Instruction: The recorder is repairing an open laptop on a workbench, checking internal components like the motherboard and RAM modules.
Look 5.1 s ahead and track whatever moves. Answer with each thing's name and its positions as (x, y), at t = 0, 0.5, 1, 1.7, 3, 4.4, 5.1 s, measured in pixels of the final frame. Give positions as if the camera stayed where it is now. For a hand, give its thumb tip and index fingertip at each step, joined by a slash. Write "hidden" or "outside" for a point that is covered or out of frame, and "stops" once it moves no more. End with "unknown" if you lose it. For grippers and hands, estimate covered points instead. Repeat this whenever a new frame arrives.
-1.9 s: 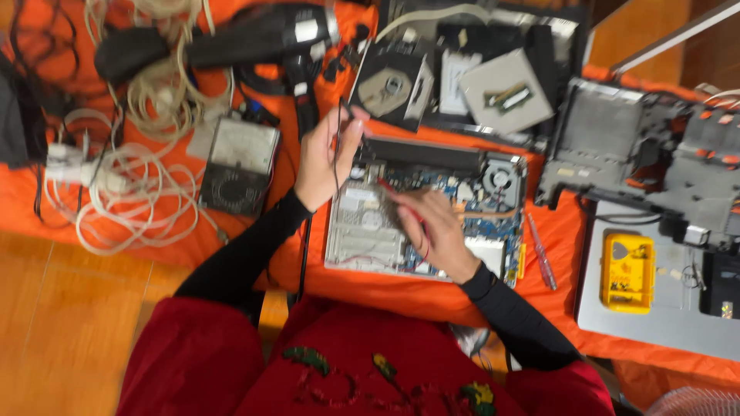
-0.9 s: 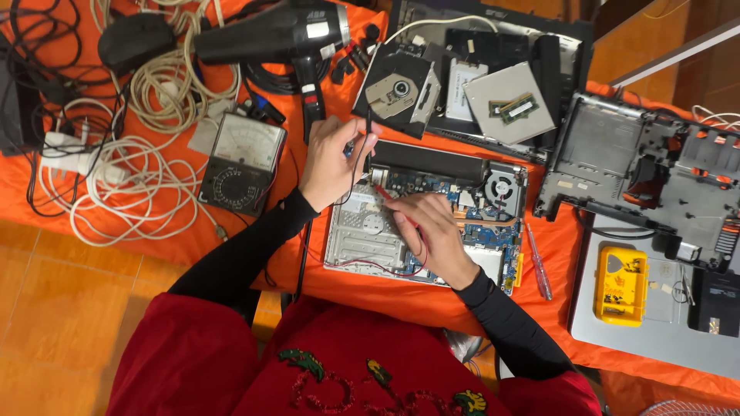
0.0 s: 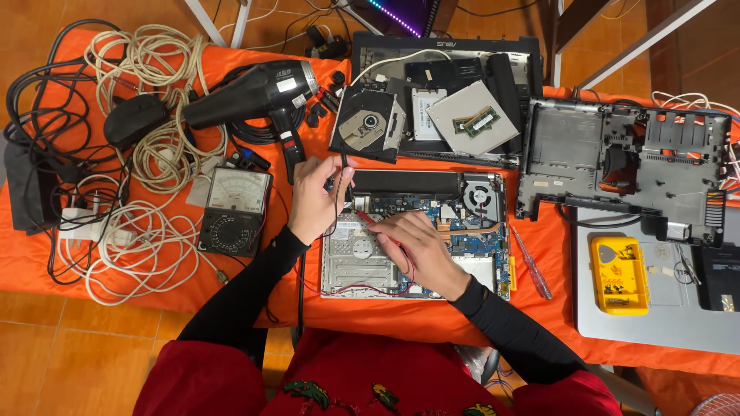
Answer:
black multimeter probe: (345, 164) (344, 165) (340, 164) (337, 165) (338, 164) (296, 181) (118, 163)
red multimeter probe: (371, 223) (371, 224) (367, 222) (367, 225) (368, 227) (313, 164) (144, 150)
left hand: (353, 168)/(353, 166) (351, 169)/(352, 167) (349, 165)/(350, 162) (347, 168)/(348, 162) (345, 168)/(347, 164) (200, 152)/(141, 120) (94, 151)/(44, 127)
right hand: (380, 238)/(374, 227) (380, 240)/(372, 228) (376, 237)/(371, 227) (378, 240)/(370, 230) (377, 242)/(370, 231) (384, 295)/(399, 289) (424, 395)/(460, 400)

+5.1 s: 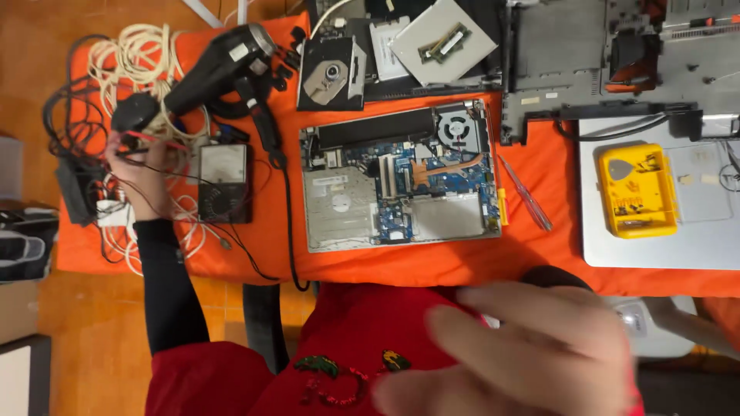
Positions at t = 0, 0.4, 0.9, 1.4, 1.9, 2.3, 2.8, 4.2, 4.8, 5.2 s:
black multimeter probe: (132, 153) (147, 150) (205, 166) stops
red multimeter probe: (150, 138) (173, 137) (197, 141) stops
left hand: (150, 146)/(110, 133) (164, 146)/(122, 129) (146, 181)/(133, 150) (438, 187)/(431, 125) (453, 225)/(447, 149) (452, 223)/(447, 148) (448, 223)/(447, 148) (451, 223)/(444, 153) (447, 227)/(442, 157) (448, 227)/(443, 160)
right hand: (370, 355)/(410, 361) (455, 328)/(546, 365) (521, 87)/(526, 84) (473, 138)/(475, 131) (476, 155)/(479, 145) (474, 154)/(480, 142) (473, 153)/(478, 143) (475, 153)/(479, 143) (484, 149)/(487, 141) (478, 154)/(485, 142)

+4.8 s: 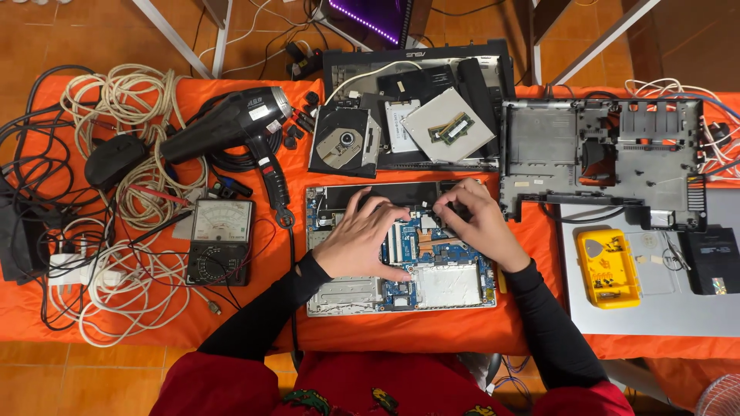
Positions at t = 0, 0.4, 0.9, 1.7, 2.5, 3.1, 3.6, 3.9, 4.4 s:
left hand: (407, 282)/(402, 217) (407, 283)/(403, 220) (407, 280)/(405, 216) (408, 278)/(406, 216) (407, 277)/(405, 207) (407, 277)/(407, 208) (404, 275)/(401, 198) (406, 274)/(402, 204) (407, 264)/(409, 225)
right hand: (438, 212)/(440, 206) (433, 216)/(438, 207) (431, 217)/(436, 205) (439, 220)/(438, 209) (438, 216)/(440, 203) (437, 224)/(434, 213) (443, 212)/(444, 204) (443, 212)/(443, 203) (454, 199)/(453, 190)

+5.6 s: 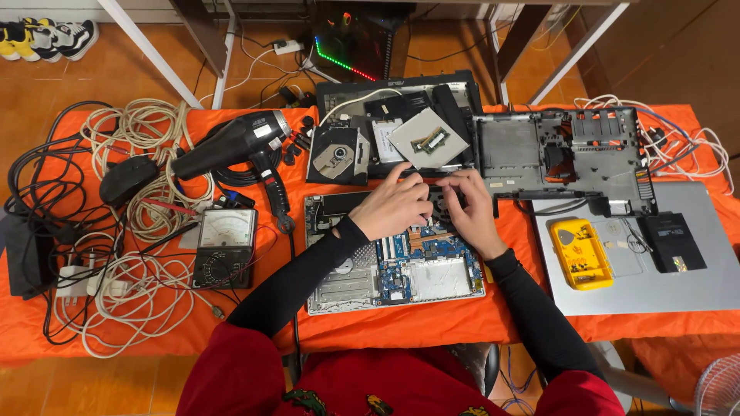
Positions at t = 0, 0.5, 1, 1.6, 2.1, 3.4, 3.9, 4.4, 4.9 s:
left hand: (425, 225)/(420, 219) (425, 220)/(417, 218) (420, 217)/(414, 216) (460, 287)/(478, 270) (415, 263)/(424, 252) (419, 221)/(413, 211) (401, 206)/(410, 200) (409, 235)/(410, 197) (401, 239)/(411, 187)
right hand: (445, 187)/(440, 182) (444, 187)/(439, 181) (444, 187)/(438, 181) (434, 186)/(429, 180) (438, 187)/(433, 181) (436, 186)/(430, 180) (437, 186)/(431, 180) (433, 225)/(429, 215) (437, 219)/(434, 212)

